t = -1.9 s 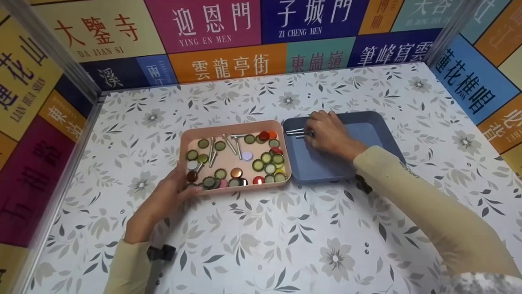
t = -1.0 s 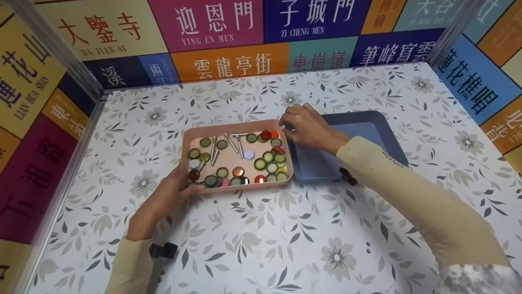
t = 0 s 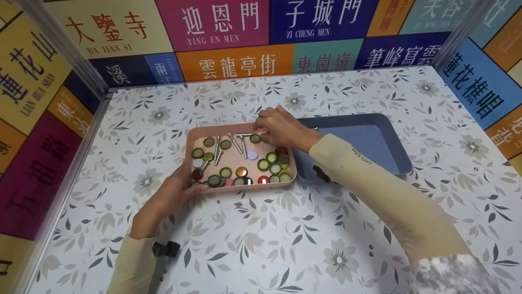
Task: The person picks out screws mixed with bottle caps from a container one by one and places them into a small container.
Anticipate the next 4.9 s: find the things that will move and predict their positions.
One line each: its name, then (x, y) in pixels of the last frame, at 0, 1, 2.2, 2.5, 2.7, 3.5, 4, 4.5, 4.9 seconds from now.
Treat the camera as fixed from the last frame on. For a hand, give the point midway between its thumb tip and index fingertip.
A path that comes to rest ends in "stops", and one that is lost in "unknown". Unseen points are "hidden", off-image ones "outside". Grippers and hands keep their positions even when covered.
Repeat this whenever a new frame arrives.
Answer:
long silver screw: (244, 147) (244, 147) (244, 147) (245, 147) (244, 148) (243, 149) (243, 149) (245, 144) (255, 134)
right hand: (262, 130) (250, 134) (250, 136) (251, 138) (252, 136) (247, 140) (250, 139) (255, 136) (267, 129)

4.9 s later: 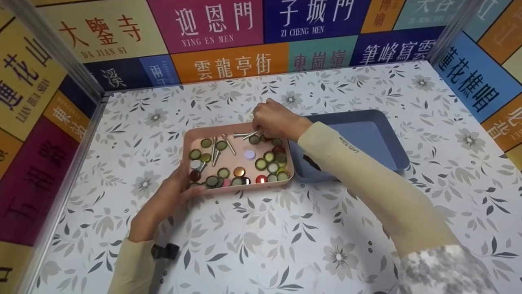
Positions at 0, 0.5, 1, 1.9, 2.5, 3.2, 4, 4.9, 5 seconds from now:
long silver screw: (252, 134) (266, 129) (281, 125) (300, 131) (305, 138) stops
right hand: (264, 128) (278, 124) (294, 120) (313, 128) (316, 133) (317, 133) (314, 133) (309, 128) (307, 126)

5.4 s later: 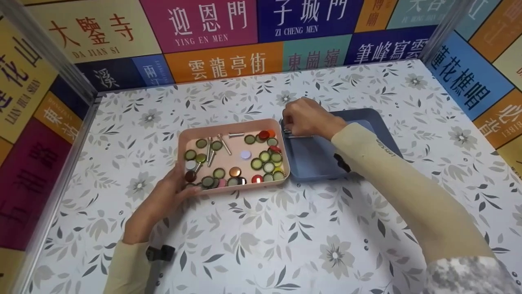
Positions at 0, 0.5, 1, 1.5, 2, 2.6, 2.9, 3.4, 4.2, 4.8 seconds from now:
long silver screw: (237, 135) (237, 135) (237, 135) (237, 135) (237, 135) (237, 135) (237, 135) (237, 135) (238, 136) (248, 128)
right hand: (294, 122) (277, 124) (259, 127) (250, 127) (245, 128) (251, 130) (250, 131) (244, 131) (245, 132) (252, 125)

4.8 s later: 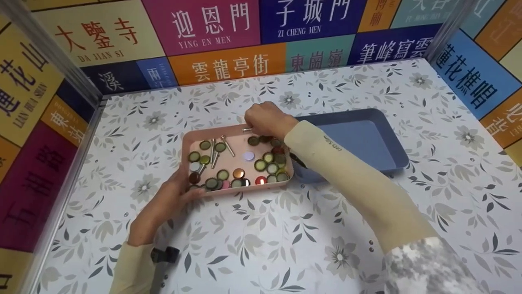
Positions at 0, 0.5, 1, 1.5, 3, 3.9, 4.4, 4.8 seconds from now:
long silver screw: (251, 129) (266, 122) (279, 120) (290, 122) (298, 140) stops
right hand: (256, 126) (269, 122) (287, 117) (300, 117) (309, 135) (308, 135) (306, 133) (298, 130)

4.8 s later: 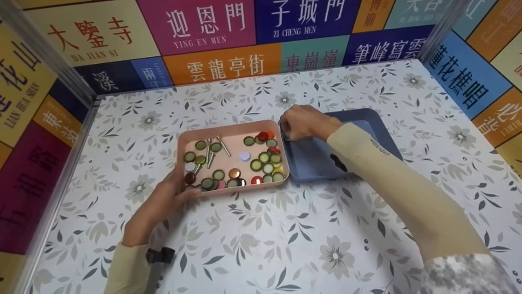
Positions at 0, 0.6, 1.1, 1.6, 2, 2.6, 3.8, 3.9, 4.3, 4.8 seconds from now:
right hand: (293, 129) (278, 128) (262, 131) (247, 137) (239, 141) (231, 147) (221, 151) (221, 151) (221, 151) (213, 156)

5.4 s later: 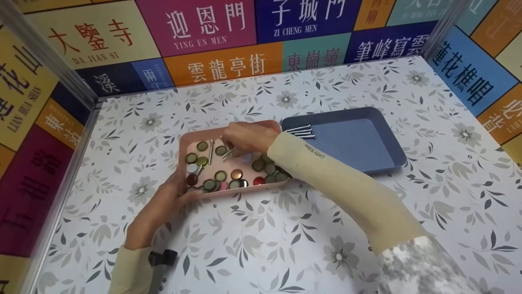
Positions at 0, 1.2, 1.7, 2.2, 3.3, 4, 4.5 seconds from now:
long silver screw: (229, 152) (265, 139) (277, 136) (291, 135) (307, 143) stops
right hand: (235, 154) (275, 137) (288, 131) (303, 128) (318, 138) stops

